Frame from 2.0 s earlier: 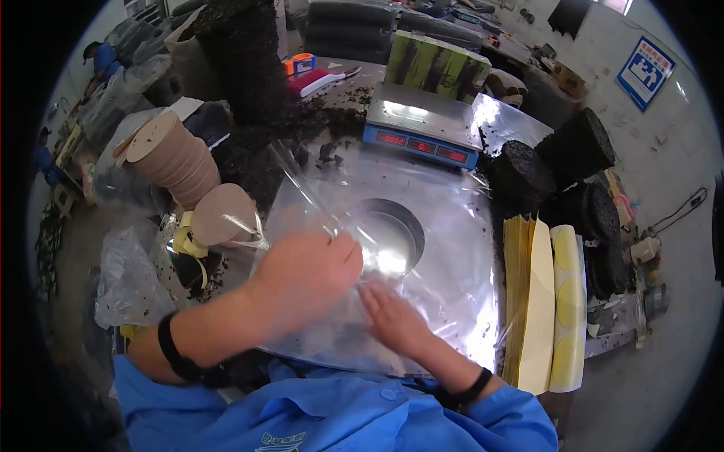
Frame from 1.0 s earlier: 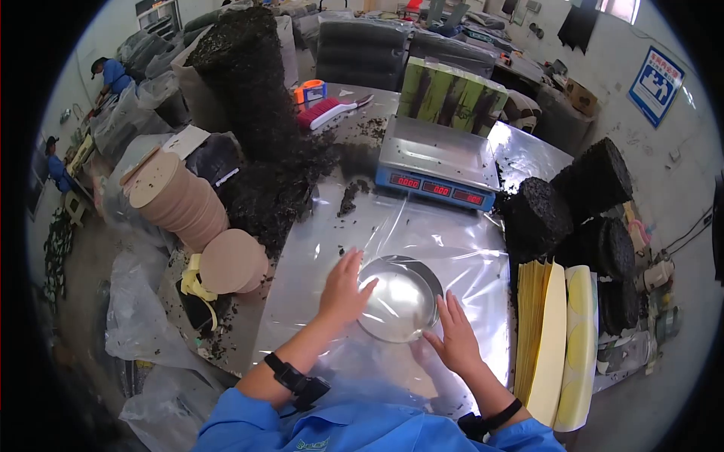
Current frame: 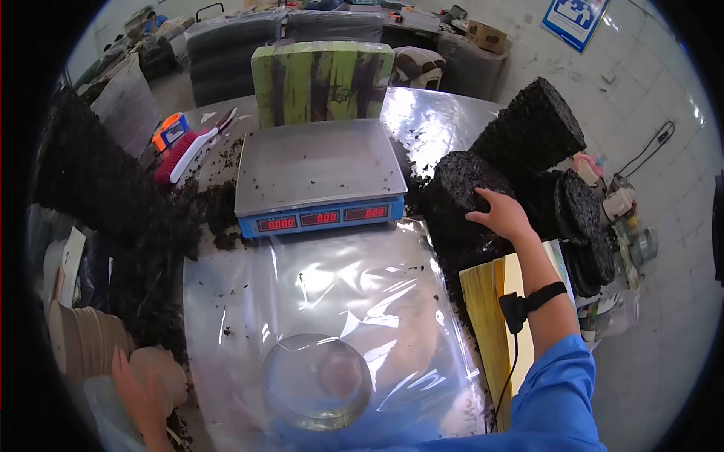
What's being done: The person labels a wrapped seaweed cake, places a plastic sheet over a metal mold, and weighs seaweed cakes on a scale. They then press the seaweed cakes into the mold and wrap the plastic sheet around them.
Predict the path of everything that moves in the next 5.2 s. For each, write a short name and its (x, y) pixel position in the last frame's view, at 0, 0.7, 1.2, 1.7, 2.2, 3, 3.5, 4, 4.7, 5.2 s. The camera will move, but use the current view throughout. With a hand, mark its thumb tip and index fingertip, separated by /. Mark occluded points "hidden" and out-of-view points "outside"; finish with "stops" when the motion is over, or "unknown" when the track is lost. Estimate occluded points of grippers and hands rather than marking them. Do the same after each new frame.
brown cardboard disc: (156, 379) (156, 377) (126, 382) (315, 385) stops
round dark seaweed cake: (473, 182) (507, 144) (324, 169) stops
round dark seaweed cake: hidden (469, 187) (469, 187) (469, 187) (468, 181) (469, 189) (464, 178) (468, 135) (289, 179) (304, 169)
left hand: (148, 377)/(129, 352) (175, 407)/(135, 369) (132, 396)/(125, 380) (326, 414)/(331, 394) (338, 421)/(332, 390) (339, 419)/(333, 391) (335, 417)/(331, 392) stops
right hand: (467, 218)/(479, 188) (520, 171)/(523, 157) (342, 215)/(336, 175) (455, 213)/(475, 173) (465, 213)/(473, 186) (435, 202)/(465, 184) (465, 181)/(474, 183) (531, 151)/(521, 139) (331, 212)/(334, 133) (316, 213)/(307, 180)

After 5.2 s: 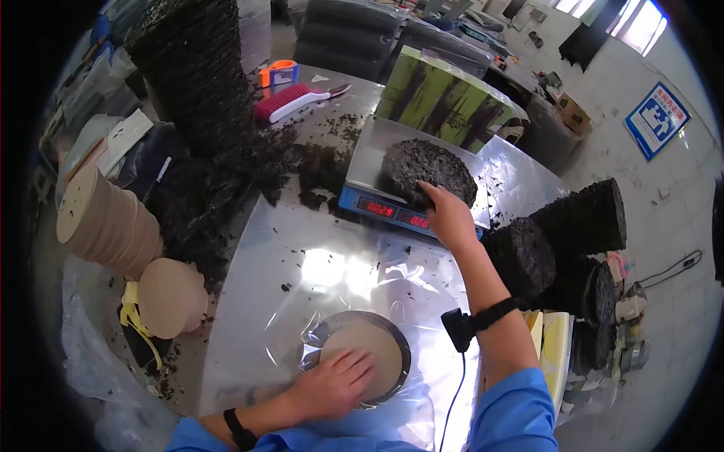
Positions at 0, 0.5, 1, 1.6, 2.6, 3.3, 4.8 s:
round dark seaweed cake: (433, 179) (433, 179) (433, 179) (433, 179) (352, 368) (350, 366) (354, 362)
round dark seaweed cake: (430, 174) (362, 382) (362, 361) (357, 354) hidden hidden hidden
left hand: (360, 394)/(373, 370) (341, 406)/(340, 367) (337, 392)/(357, 324) (336, 403)/(329, 385) (308, 349)/(311, 318) (312, 333)/(321, 304) (256, 404)/(241, 390)
right hand: (423, 214)/(426, 184) (391, 413)/(369, 402) (380, 396)/(386, 344) (354, 415)/(359, 402) (373, 419)/(353, 406) (319, 397)/(324, 348) (330, 383)/(315, 356)

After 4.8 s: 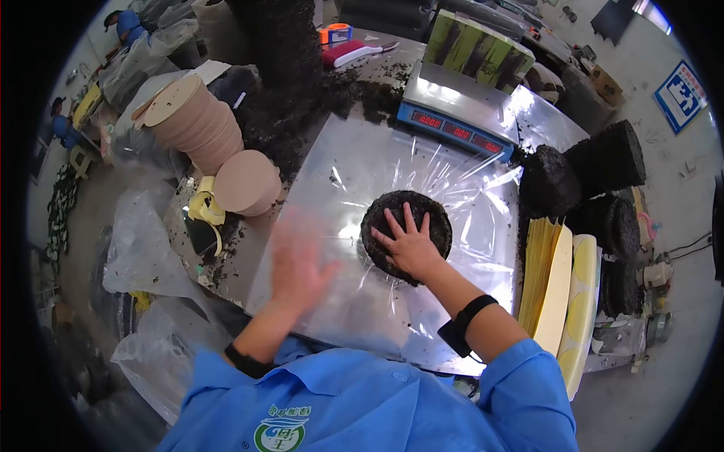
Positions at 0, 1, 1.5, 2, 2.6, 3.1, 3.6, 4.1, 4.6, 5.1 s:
clear plastic sheet: (396, 240) (439, 255) (440, 260) (435, 241) (399, 268) (403, 268) (396, 264) (398, 262) (400, 264) (406, 264)
round dark seaweed cake: (406, 236) (408, 264) stops
round green and white label: hidden hidden hidden hidden hidden hidden hidden (589, 316) (584, 317) (667, 295)
left hand: (319, 247)/(314, 215) (421, 270)/(430, 256) (415, 267)/(422, 252) (419, 275)/(425, 245) (420, 291)/(418, 266) (409, 281)/(408, 240) (405, 284)/(407, 252) (408, 280)/(407, 252) (405, 279)/(408, 251) (411, 282)/(408, 252)
right hand: (383, 259)/(373, 231) (396, 285)/(388, 273) (511, 304)/(504, 286) (402, 319)/(404, 289) (399, 270)/(388, 252) (403, 261)/(405, 250) (590, 338)/(599, 339) (571, 320)/(586, 312) (573, 318)/(582, 321) (658, 313)/(666, 304)

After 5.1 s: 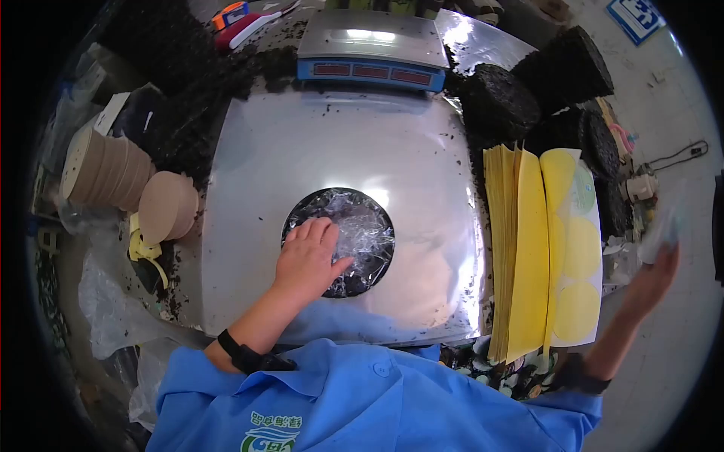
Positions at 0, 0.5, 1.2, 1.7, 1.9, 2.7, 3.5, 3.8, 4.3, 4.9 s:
metal ring mold: (338, 242) (338, 242) (338, 242) (345, 245) (469, 325) (440, 235) (442, 236) (477, 197) (339, 213) (340, 215)
clear plastic sheet: (343, 240) (308, 225) (346, 241) (346, 241) (335, 245) hidden hidden hidden hidden hidden
round green and white label: (667, 226) (324, 238) (328, 242) (340, 241) (329, 249) hidden hidden hidden hidden hidden
clear plastic sheet: hidden hidden hidden hidden hidden (329, 248) (322, 249) (340, 239) (332, 240) (348, 203)
left hand: (347, 261)/(335, 229) (315, 237)/(331, 222) (302, 293)/(300, 256) (323, 279)/(299, 217) (316, 301)/(329, 259) (315, 298)/(313, 281) (294, 307)/(287, 301) (306, 247)/(302, 246) (275, 327)/(290, 304) (323, 276)/(317, 216)
right hand: (660, 248)/(668, 236) (333, 283)/(330, 221) (301, 266)/(294, 224) (322, 272)/(309, 234) (345, 286)/(322, 240) (410, 278)/(422, 277) (425, 284)/(432, 279) (457, 310)/(456, 300) (349, 278)/(336, 263) (404, 313)/(392, 288)

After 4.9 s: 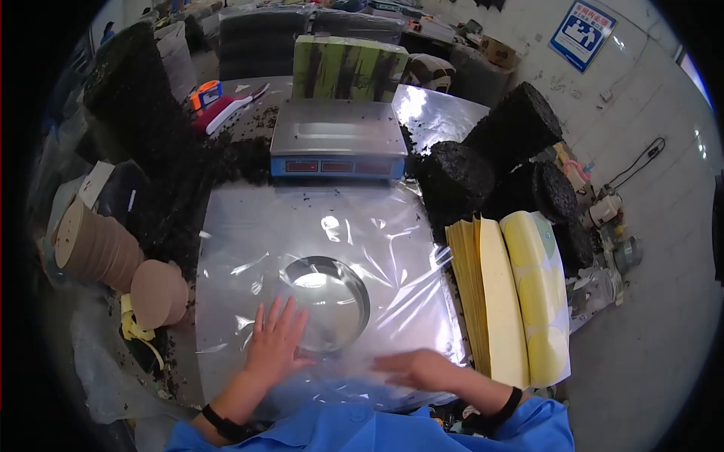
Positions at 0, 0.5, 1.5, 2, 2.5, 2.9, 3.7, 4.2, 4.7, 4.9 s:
brown cardboard disc: (154, 293) (157, 295) (169, 252) (324, 308) stops
round dark seaweed cake: (463, 166) (459, 162) (425, 104) (366, 213) (277, 226) (270, 124) (321, 127) (322, 129) (321, 89) (317, 181)
round dark seaweed cake: (558, 190) (558, 190) (558, 190) (558, 190) (559, 185) (543, 120) (347, 143) stops
left hand: (314, 360)/(303, 309) (167, 326)/(150, 300) (164, 292)/(164, 273) (309, 254)/(315, 234) (229, 254)/(231, 230) (221, 136)/(231, 128) (253, 126)/(245, 133) (172, 276)/(171, 256) (184, 285)/(182, 259) (187, 289)/(179, 257)
right hand: (390, 383)/(376, 365) (449, 184)/(458, 165) (446, 128)/(444, 119) (401, 254)/(382, 228) (553, 201)/(559, 186) (554, 154)/(559, 142) (382, 173)/(378, 133) (325, 167)/(326, 133) (371, 127)/(346, 99) (375, 227)/(347, 207)

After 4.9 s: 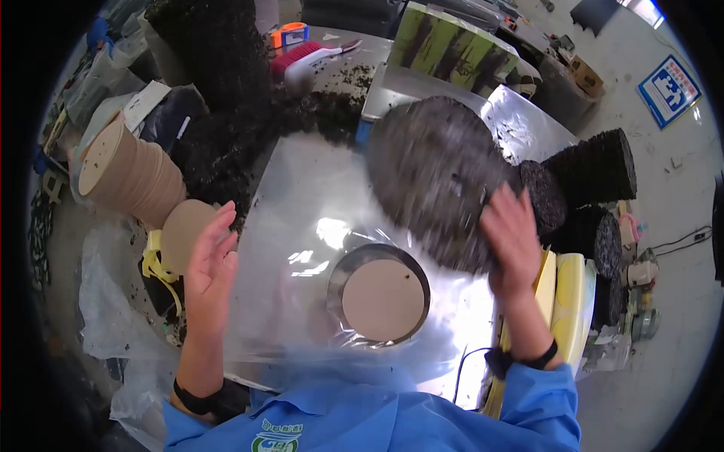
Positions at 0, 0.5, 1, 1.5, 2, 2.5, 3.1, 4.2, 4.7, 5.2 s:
clear plastic sheet: (356, 271) (356, 271) (356, 271) (356, 271) (356, 271) (356, 271) (362, 271) (412, 292) (406, 274) (412, 278)
round dark seaweed cake: (443, 181) (382, 300) (377, 292) (376, 295) hidden hidden hidden hidden hidden hidden
round dark seaweed cake: (449, 133) (449, 133) (449, 133) (451, 159) (371, 295) (373, 291) (378, 290) (375, 323) stops
left hand: (245, 261)/(240, 218) (355, 330)/(379, 260) (363, 327)/(370, 296) (343, 309)/(349, 284) (338, 273)/(340, 240) (342, 257)/(348, 223) (278, 311)/(259, 265) (387, 319)/(387, 313) (378, 330)/(385, 310) (390, 338)/(394, 311)
right hand: (479, 245)/(464, 219) (398, 332)/(399, 279) (401, 294)/(398, 248) (480, 215)/(466, 183) (398, 334)/(377, 314) (344, 323)/(346, 276) (351, 316)/(348, 276) (464, 369)/(484, 336) (379, 390)/(377, 363) (411, 326)/(442, 256)

